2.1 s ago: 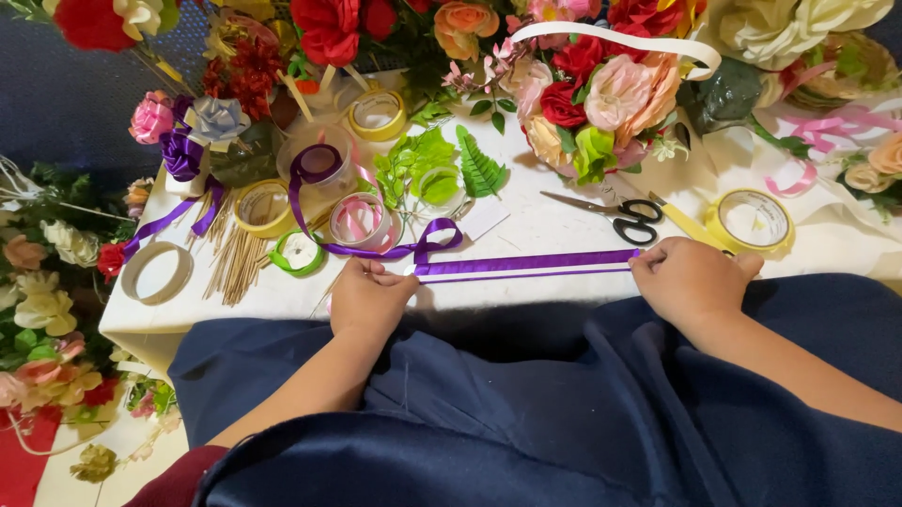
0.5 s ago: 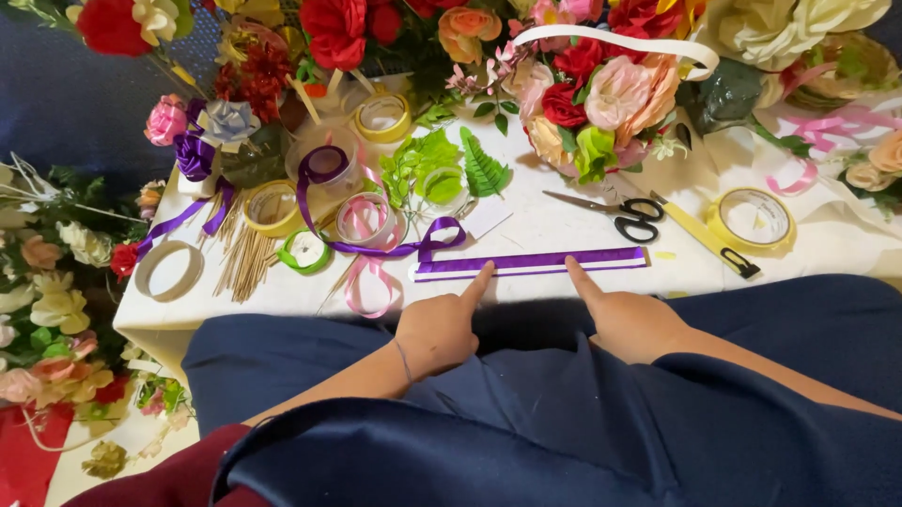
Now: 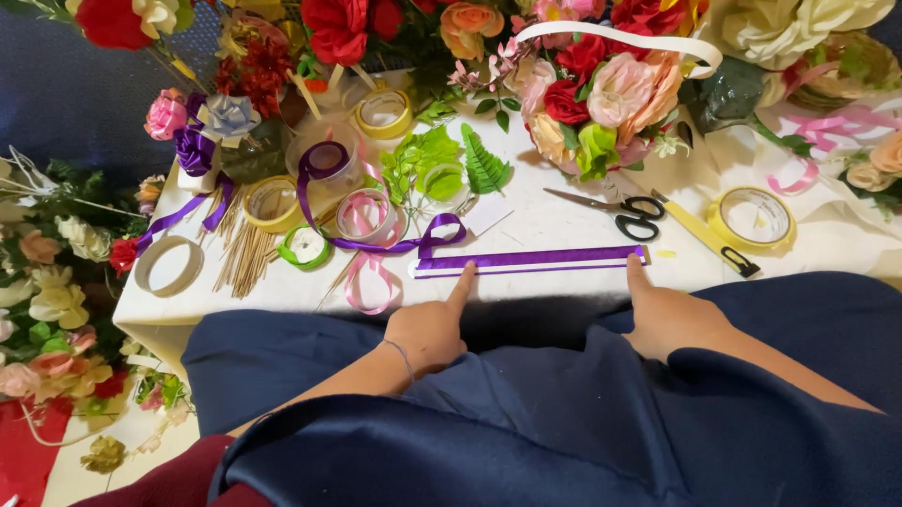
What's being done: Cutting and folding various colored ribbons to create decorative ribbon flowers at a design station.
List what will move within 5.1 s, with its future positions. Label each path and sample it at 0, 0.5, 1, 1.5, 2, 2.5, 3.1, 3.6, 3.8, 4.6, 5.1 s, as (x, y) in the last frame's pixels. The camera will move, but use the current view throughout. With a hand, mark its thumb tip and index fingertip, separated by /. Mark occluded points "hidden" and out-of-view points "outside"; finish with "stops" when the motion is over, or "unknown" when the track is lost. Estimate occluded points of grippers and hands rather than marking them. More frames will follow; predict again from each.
black-handled scissors: (616, 210) (616, 210) (616, 210) (616, 210) (616, 210) (609, 212) (627, 232) (593, 250) (586, 249) stops
left hand: (459, 346)/(467, 267) (445, 352)/(436, 269) (443, 357)/(426, 275) (433, 314)/(402, 256) (408, 263)/(401, 253) (421, 280)/(404, 247) (408, 284)/(405, 254) (416, 281)/(409, 251) (417, 283)/(410, 252) (415, 281)/(419, 257) (415, 283)/(417, 256)
right hand: (615, 351)/(633, 261) (621, 333)/(636, 256) (614, 337)/(628, 261) (619, 310)/(635, 248) (654, 248)/(657, 219) (639, 227)/(641, 216) (644, 256)/(666, 244) (609, 279)/(632, 231) (619, 284)/(633, 231) stops

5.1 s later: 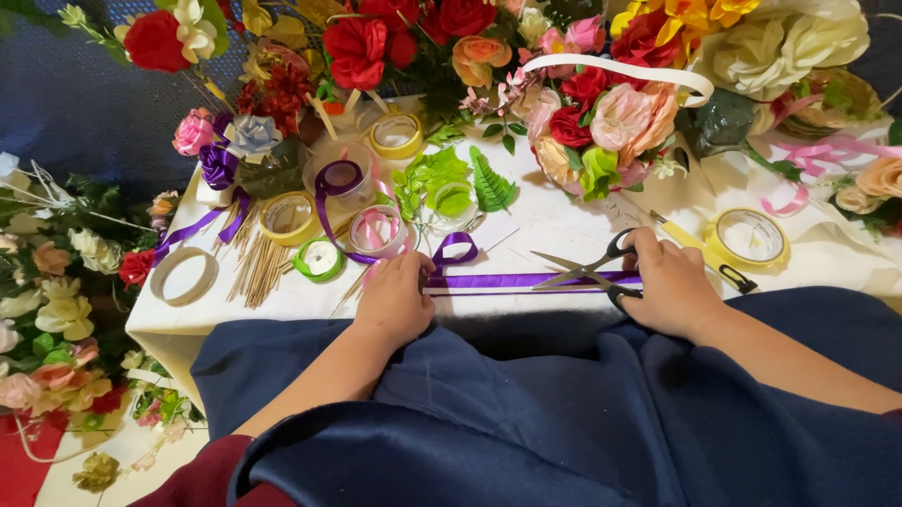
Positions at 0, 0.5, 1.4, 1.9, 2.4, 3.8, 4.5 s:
black-handled scissors: (589, 272) (584, 286) (501, 279) (477, 273) (464, 267) (556, 263) (487, 263)
purple ribbon strip with white tape: (528, 283) (525, 295) (525, 294) (504, 314) (505, 301) (510, 296) (508, 292)
metal ruler: (528, 283) (525, 295) (521, 294) (499, 311) (500, 298) (501, 292) (501, 288)
left hand: (425, 299)/(427, 273) (432, 276)/(430, 303) (422, 287)/(416, 280) (417, 286)/(420, 280) (407, 266)/(405, 259) (401, 255)/(398, 246) (408, 256)/(408, 245)
right hand: (621, 299)/(629, 251) (631, 303)/(624, 263) (511, 292)/(535, 296) (491, 290)/(510, 290) (474, 286)/(497, 287) (540, 274)/(552, 286) (494, 276)/(522, 294)

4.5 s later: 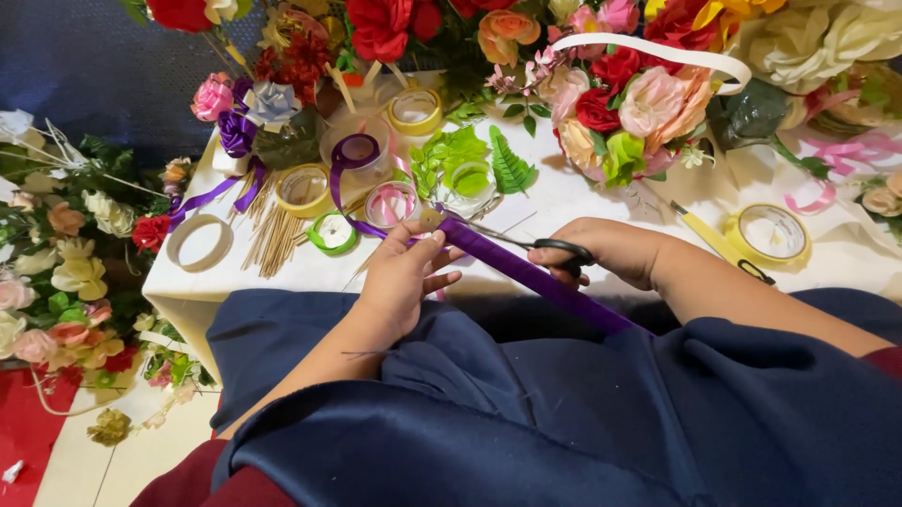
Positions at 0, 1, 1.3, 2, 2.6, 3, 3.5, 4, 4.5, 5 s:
black-handled scissors: (528, 246) (566, 221) (583, 245) (594, 253) stops
purple ribbon strip with white tape: (537, 277) (537, 277) (520, 256) (502, 192) (491, 180) (463, 163) (478, 156) (495, 159) (513, 177) (531, 188)
metal ruler: (531, 273) (530, 273) (515, 253) (500, 190) (487, 179) (461, 161) (475, 155) (492, 157) (510, 176) (528, 186)
left hand: (440, 236)/(439, 225) (429, 230)/(426, 218) (416, 203)/(411, 190) (365, 132)/(346, 54) (343, 113)/(315, 67) (284, 92)/(290, 69) (293, 95)/(252, 42) (314, 105)/(299, 65) (321, 110)/(312, 105) (343, 141)/(338, 138)
right hand: (530, 260)/(556, 280) (573, 246)/(583, 245) (615, 250)/(613, 239) (625, 243)/(628, 264) (604, 236)/(607, 252) (574, 236)/(580, 246) (596, 229)/(605, 234) (615, 226)/(625, 228) (622, 228)/(636, 234) (640, 227)/(654, 237)

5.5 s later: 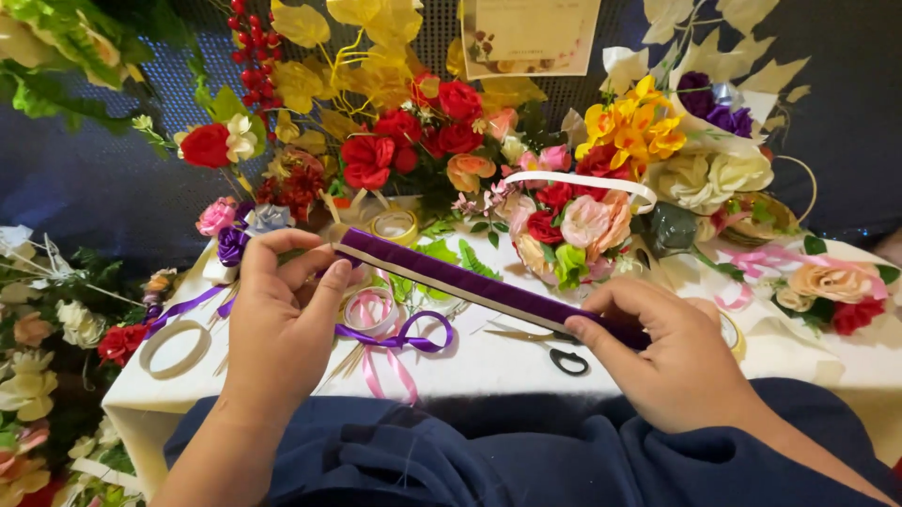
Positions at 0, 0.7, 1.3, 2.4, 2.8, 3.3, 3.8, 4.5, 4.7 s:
purple ribbon strip with white tape: (483, 290) (442, 255) (341, 168) (288, 179) (272, 149) (260, 91) (270, 139) (237, 128) (220, 137)
metal ruler: (481, 289) (442, 255) (341, 168) (313, 191) (303, 168) (314, 143) (327, 177) (327, 197) (332, 218)
left hand: (342, 265)/(319, 251) (464, 304)/(478, 276) (334, 142)/(364, 132) (120, 76)/(176, 36) (46, 1)/outside (178, 37)/(280, 36) (90, 37)/outside (32, 43)/(167, 15) outside
right hand: (575, 322)/(586, 334) (556, 306)/(550, 332) (596, 270)/(571, 315) (574, 306)/(567, 355) (569, 325)/(567, 389) (555, 315)/(537, 372) (548, 307)/(529, 362) (544, 334)/(534, 392) (539, 350)/(531, 409)

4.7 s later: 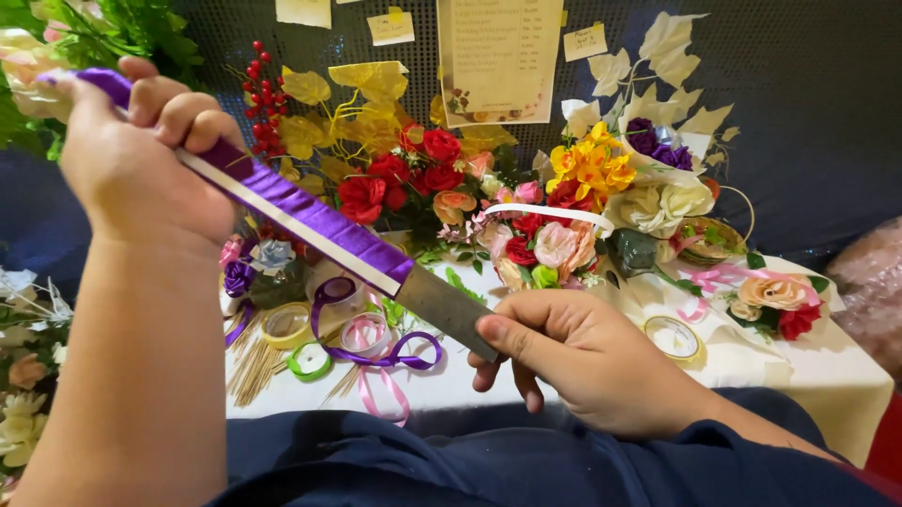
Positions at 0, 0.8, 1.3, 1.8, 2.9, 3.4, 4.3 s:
purple ribbon strip with white tape: (242, 180) (262, 151) (259, 159) (235, 128) (230, 110) (182, 122) (172, 217)
metal ruler: (331, 232) (363, 225) (360, 230) (360, 218) (379, 210) (364, 224) (513, 315)
left hand: (60, 74)/(133, 67) (147, 114)/(259, 92) (129, 110)/(242, 91) (127, 88)/(250, 74) (122, 84)/(263, 88) (24, 58)/(153, 41) (147, 165)/(173, 185)
right hand: (484, 324)/(482, 373) (489, 308)/(483, 352) (489, 313)/(482, 356) (491, 315)/(486, 359) (497, 313)/(487, 354) (496, 322)/(487, 356) (613, 342)/(612, 378)

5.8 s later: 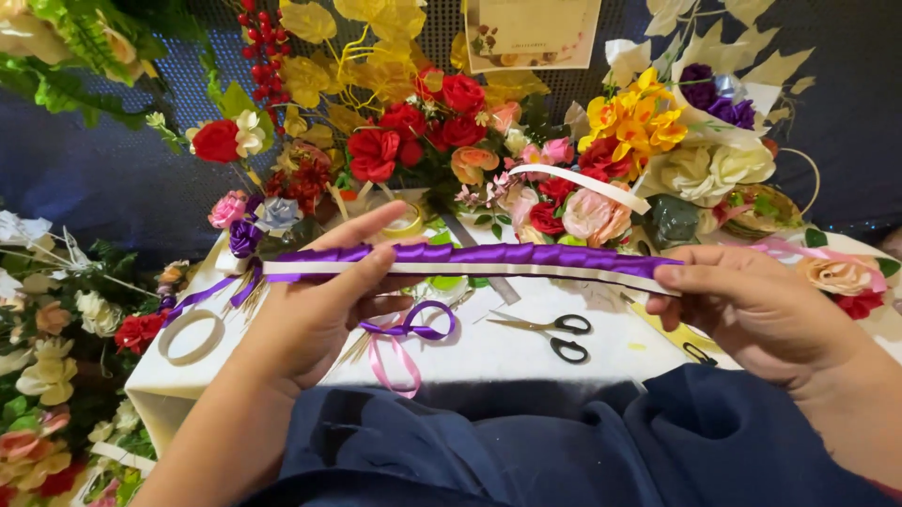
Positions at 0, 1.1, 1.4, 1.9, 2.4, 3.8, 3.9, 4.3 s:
purple ribbon strip with white tape: (472, 262) (522, 288) (604, 320) (574, 288) (573, 308) (555, 346) (552, 349) (547, 360)
left hand: (391, 253)/(402, 210) (334, 245)/(350, 244) (541, 268)/(531, 220) (626, 253)/(605, 239) (611, 257)/(587, 187) (576, 251)/(576, 249) (578, 255)/(575, 254) (573, 262)/(568, 268)
right hand: (661, 273)/(662, 280) (672, 261)/(672, 270) (620, 239)/(603, 244) (653, 193)/(629, 229) (638, 211)/(627, 252) (598, 237)/(598, 253) (597, 239)/(596, 250) (593, 250)/(591, 263)

